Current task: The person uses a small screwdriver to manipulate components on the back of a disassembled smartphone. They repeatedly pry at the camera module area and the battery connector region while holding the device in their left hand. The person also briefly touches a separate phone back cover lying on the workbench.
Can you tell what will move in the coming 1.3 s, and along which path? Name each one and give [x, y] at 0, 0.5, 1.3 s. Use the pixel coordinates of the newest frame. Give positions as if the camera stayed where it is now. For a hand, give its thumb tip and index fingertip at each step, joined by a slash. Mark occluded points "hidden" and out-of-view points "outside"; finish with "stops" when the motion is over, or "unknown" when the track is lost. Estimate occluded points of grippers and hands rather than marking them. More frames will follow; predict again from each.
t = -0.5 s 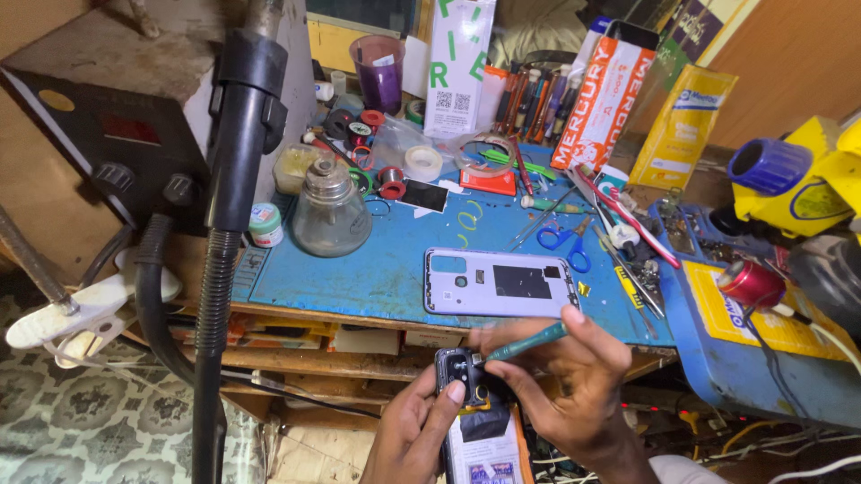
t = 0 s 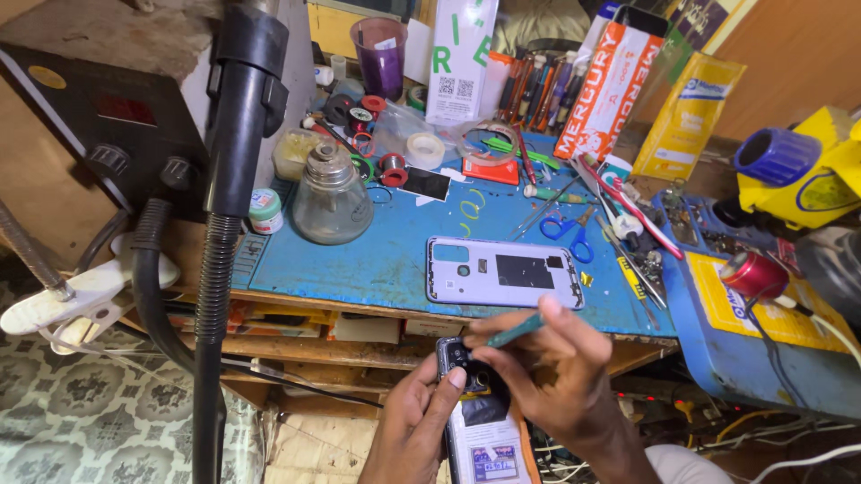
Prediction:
disassembled smartphone with exposed battery: [484, 422] [448, 395] [381, 357]
small teal screwdriver: [515, 331] [623, 233] [542, 284]
left hand: [462, 377]/[478, 346] [393, 362]/[396, 319] [437, 389]/[357, 288]
right hand: [489, 357]/[553, 311] [620, 255]/[617, 200] [547, 288]/[541, 271]

